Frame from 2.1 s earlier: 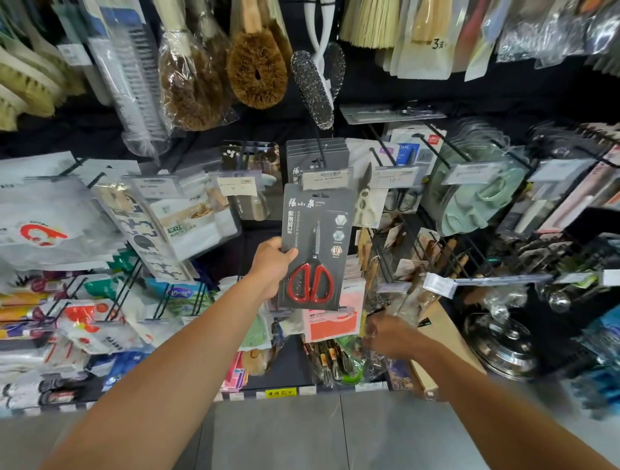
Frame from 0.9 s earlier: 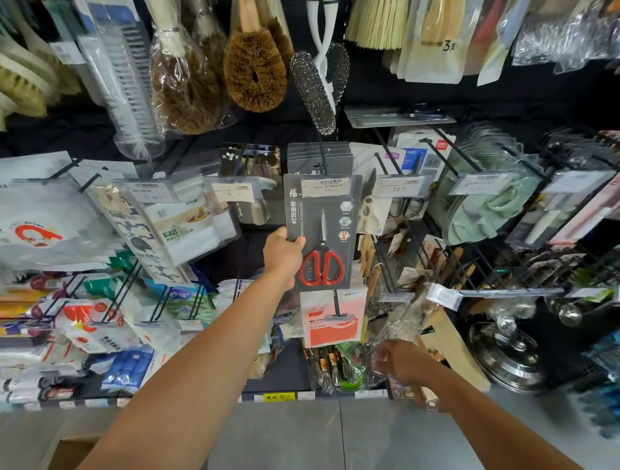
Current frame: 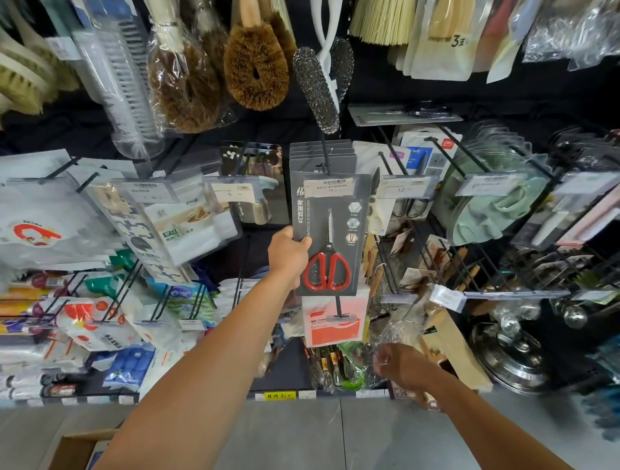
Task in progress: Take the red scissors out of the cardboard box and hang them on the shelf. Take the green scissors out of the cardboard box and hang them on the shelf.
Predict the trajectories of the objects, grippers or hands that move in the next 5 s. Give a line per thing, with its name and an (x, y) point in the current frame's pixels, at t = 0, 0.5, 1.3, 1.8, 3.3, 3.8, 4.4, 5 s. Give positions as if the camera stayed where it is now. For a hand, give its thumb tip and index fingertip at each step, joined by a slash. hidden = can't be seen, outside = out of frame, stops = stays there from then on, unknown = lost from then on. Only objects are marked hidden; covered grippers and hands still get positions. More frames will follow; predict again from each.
red scissors on gray card: (330, 235) (333, 238) (325, 238) (326, 235) (324, 227) (316, 213) (316, 213) hidden
left hand: (305, 238)/(309, 231) (308, 241)/(312, 233) (300, 240)/(304, 236) (299, 236)/(300, 233) (304, 219)/(302, 219) (302, 265)/(299, 274) outside outside
right hand: (375, 364)/(377, 363) (375, 369)/(377, 368) (378, 378)/(387, 384) (379, 388)/(382, 390) (384, 373)/(388, 382) (362, 359)/(367, 366) outside outside

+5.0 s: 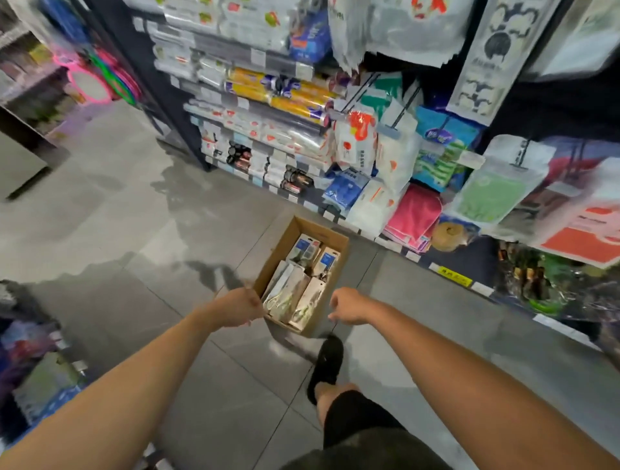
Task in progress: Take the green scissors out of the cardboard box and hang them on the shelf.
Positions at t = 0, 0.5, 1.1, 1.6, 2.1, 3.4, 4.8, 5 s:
green scissors on white card: (287, 294) (287, 294) (287, 294) (293, 287) (306, 292) (273, 268) (234, 98) (219, 88)
green scissors on white card: (308, 303) (308, 303) (308, 303) (308, 303) hidden (309, 301) (275, 156) (266, 166)
left hand: (264, 309)/(260, 313) (245, 277)/(246, 276) (288, 287)/(291, 289) (305, 295)/(303, 292) (298, 295)/(299, 294) (263, 270)/(269, 270) (242, 105)/(249, 104) (236, 99)/(245, 92)
right hand: (330, 316)/(334, 311) (312, 289)/(313, 289) (293, 297)/(298, 298) (295, 311)/(302, 313) (292, 311)/(295, 313) (297, 305)/(320, 311) (283, 167)/(285, 159) (272, 180)/(282, 162)

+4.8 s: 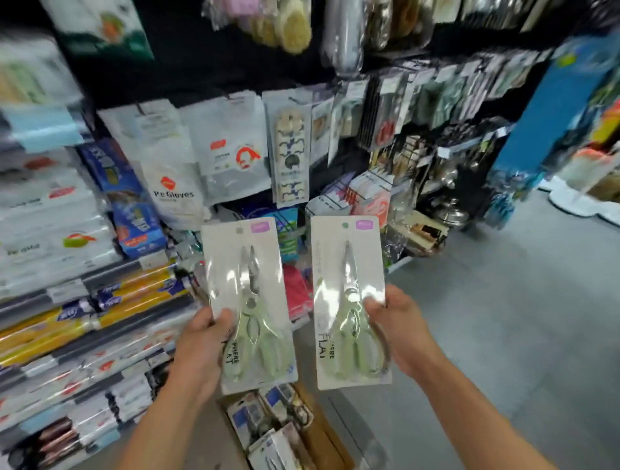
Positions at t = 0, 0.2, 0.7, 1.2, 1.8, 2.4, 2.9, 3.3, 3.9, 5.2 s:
green scissors on white card: (249, 305) (288, 293) (420, 291) (473, 257) (445, 204) (464, 185) (471, 165) (444, 147) (428, 144) (422, 144)
green scissors on white card: (350, 302) (406, 299) (560, 291) outside (547, 186) (558, 159) (534, 142) (502, 118) (464, 104) (426, 92)
left hand: (232, 312)/(242, 303) (271, 300)/(281, 284) (409, 279)/(419, 269) (476, 244)/(478, 228) (446, 190)/(444, 183) (475, 172)/(463, 170) (472, 148)/(477, 143) (442, 134)/(446, 128) (428, 129)/(427, 124) (422, 129)/(420, 124)
right hand: (365, 301)/(356, 296) (419, 300)/(406, 285) (548, 285)/(538, 277) (599, 237)/(587, 232) (532, 176)/(524, 171) (536, 152)/(530, 151) (513, 135)/(510, 134) (485, 110)/(484, 111) (451, 99)/(448, 102) (421, 92)/(415, 93)

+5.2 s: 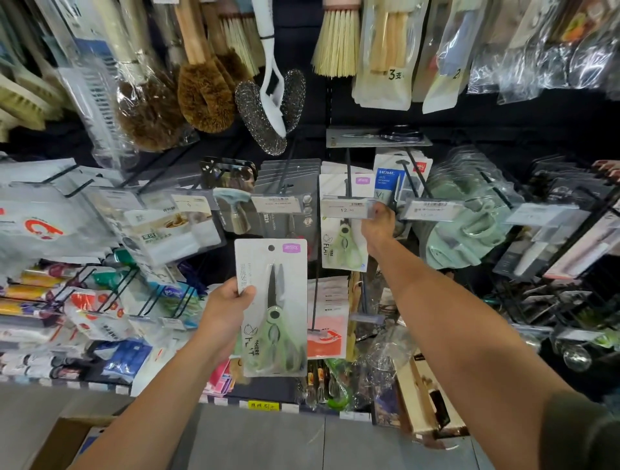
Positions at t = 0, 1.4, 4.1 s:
green scissors on white card: (273, 308) (340, 264) hidden
green scissors on white card: (345, 221) (346, 184) hidden
left hand: (252, 288)/(262, 278) (325, 248)/(322, 251) outside
right hand: (364, 214)/(367, 209) (375, 368)/(381, 368) outside

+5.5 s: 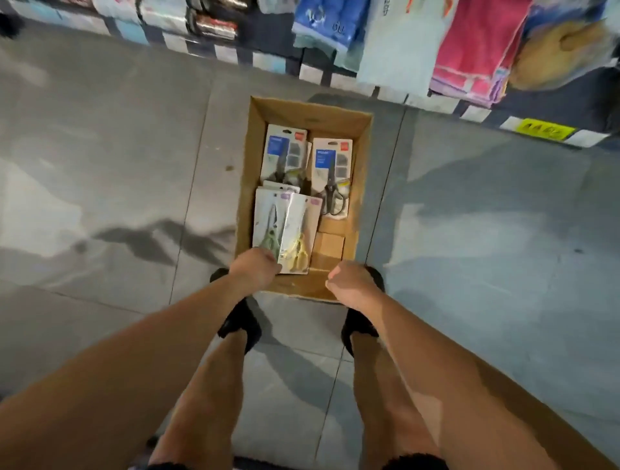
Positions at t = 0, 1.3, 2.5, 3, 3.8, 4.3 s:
yellow scissors on white card: (299, 235) (235, 227) (184, 205) outside hidden hidden
green scissors on white card: (270, 223) (270, 223) (288, 213) (505, 54) hidden hidden
left hand: (276, 261)/(275, 264) (219, 234)/(226, 238) (167, 213)/(178, 210) outside unknown
right hand: (333, 282)/(333, 290) (305, 253)/(309, 249) (301, 208)/(297, 206) unknown

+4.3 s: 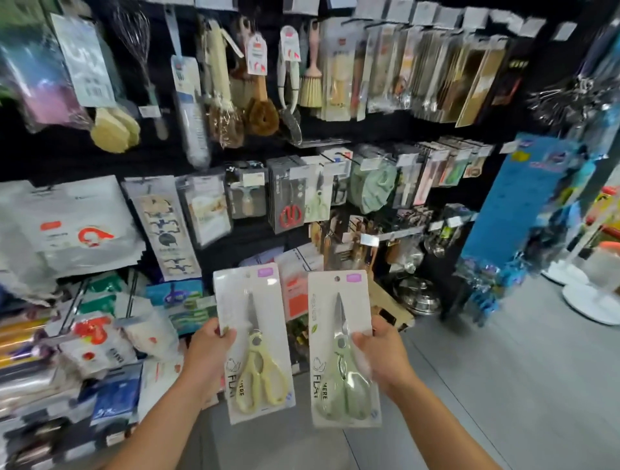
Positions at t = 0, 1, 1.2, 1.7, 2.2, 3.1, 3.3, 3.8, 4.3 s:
yellow scissors on white card: (255, 341) (302, 240) (309, 236) (307, 233) (303, 235) (302, 235) (302, 236) (304, 233) (311, 229)
green scissors on white card: (344, 348) (345, 216) (337, 206) (336, 202) (335, 204) (335, 206) (335, 203) (325, 197) (320, 191)
left hand: (233, 330)/(240, 321) (288, 233)/(291, 232) (294, 229)/(300, 227) (292, 226)/(299, 224) (288, 227)/(293, 223) (286, 228)/(290, 226) (287, 228)/(291, 226) (288, 225)/(294, 223) (298, 225)/(303, 225)
right hand: (354, 341)/(347, 331) (352, 204)/(349, 204) (345, 199)/(342, 201) (343, 195)/(347, 197) (341, 197)/(346, 200) (343, 198)/(344, 203) (342, 196)/(341, 197) (334, 188)/(330, 190) (335, 197)/(334, 203)

